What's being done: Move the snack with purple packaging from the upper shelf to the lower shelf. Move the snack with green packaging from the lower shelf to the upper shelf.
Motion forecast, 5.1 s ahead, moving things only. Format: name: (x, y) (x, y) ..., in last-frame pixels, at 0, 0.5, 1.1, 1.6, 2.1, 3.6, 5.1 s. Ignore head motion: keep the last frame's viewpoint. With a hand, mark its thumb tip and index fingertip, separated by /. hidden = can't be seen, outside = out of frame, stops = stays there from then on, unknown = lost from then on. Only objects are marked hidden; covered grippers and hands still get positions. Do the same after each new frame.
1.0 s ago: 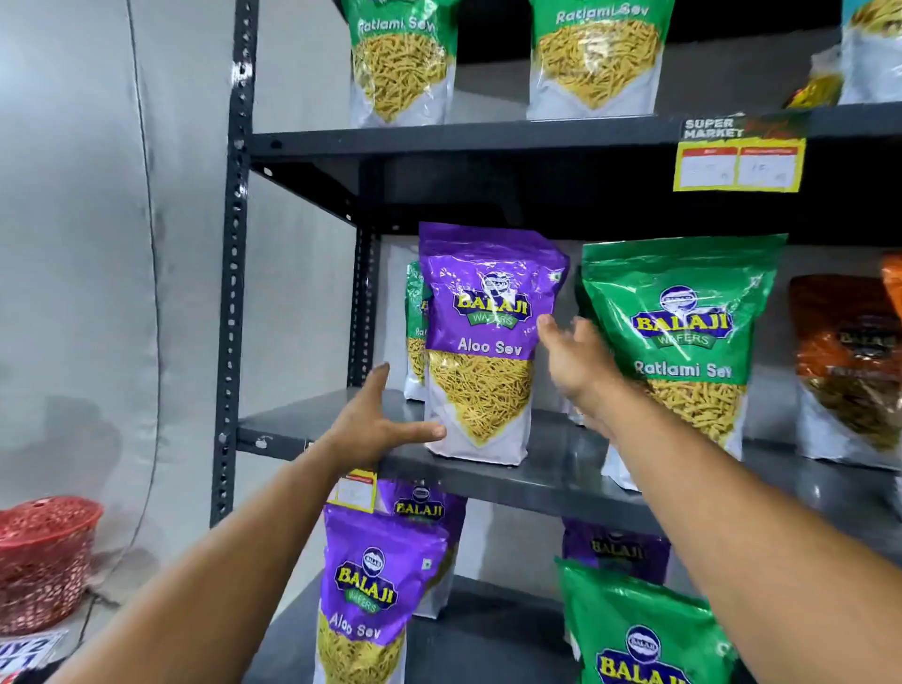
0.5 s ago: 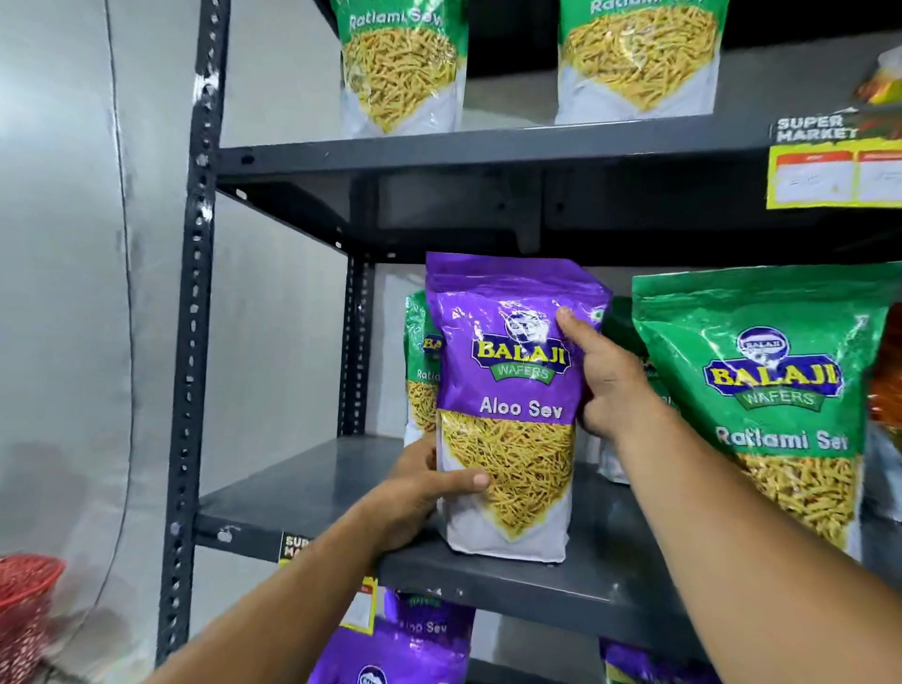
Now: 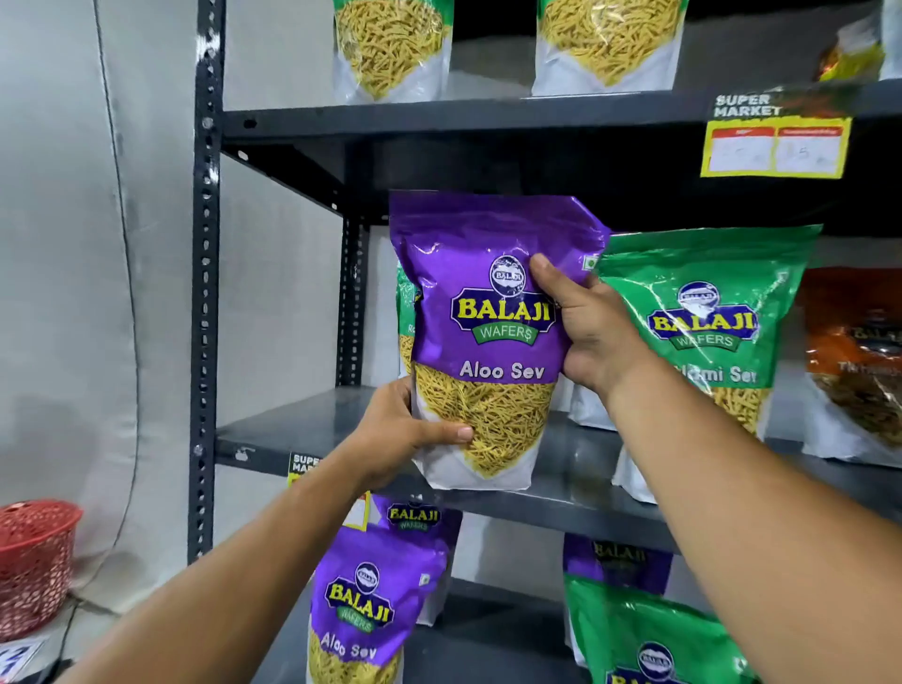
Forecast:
purple Aloo Sev snack bag: (490, 346) (534, 483) outside outside outside stops
green Ratlami Sev snack bag: (655, 652) (655, 652) (655, 652) (655, 652) (655, 652) outside (516, 366)
left hand: (462, 446)/(460, 411) (505, 677)/(501, 609) outside outside outside outside (499, 485)/(486, 451)
right hand: (523, 267)/(524, 260) (585, 394)/(578, 381) outside/(588, 683) (552, 654)/(567, 635) (570, 633)/(583, 561) outside (545, 278)/(560, 291)

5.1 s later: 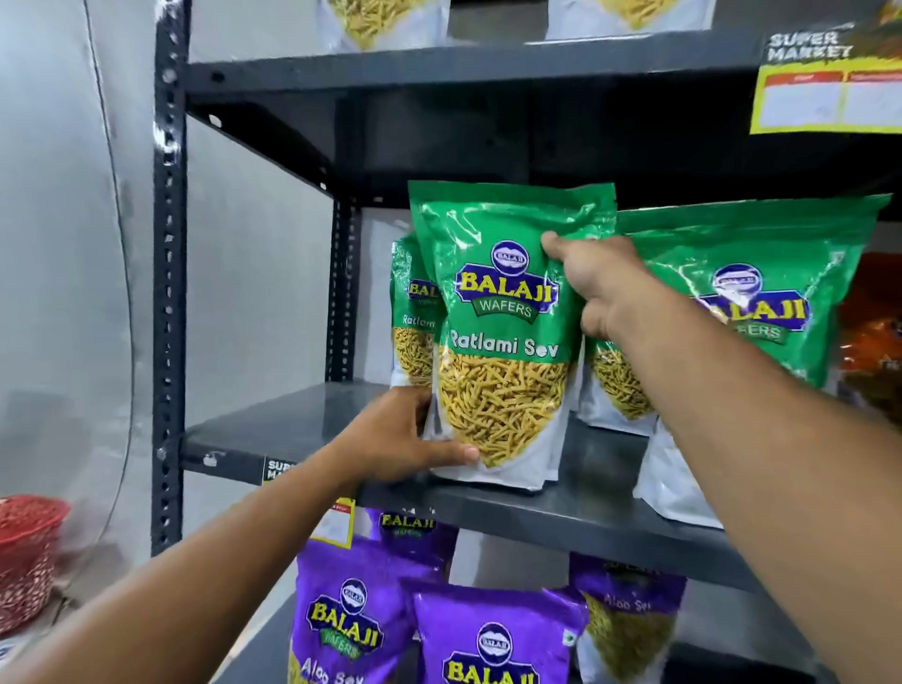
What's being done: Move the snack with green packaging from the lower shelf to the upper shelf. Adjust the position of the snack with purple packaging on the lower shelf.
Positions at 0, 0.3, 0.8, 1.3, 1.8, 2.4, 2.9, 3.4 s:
purple Aloo Sev snack bag: (493, 656) (493, 656) (493, 656) (493, 656) (493, 656) (493, 656) outside (515, 669)
green Ratlami Sev snack bag: (505, 336) (499, 332) (481, 326) (399, 314) (390, 321) stops
left hand: (483, 453)/(472, 420) (474, 447)/(470, 398) (425, 445)/(433, 400) (346, 434)/(361, 392) (335, 420)/(303, 357) outside outside outside
right hand: (534, 239)/(550, 255) (520, 254)/(538, 271) (494, 457)/(507, 431) (410, 437)/(434, 413) (437, 447)/(463, 382) outside/(600, 650) outside/(529, 674) outside/(550, 667)

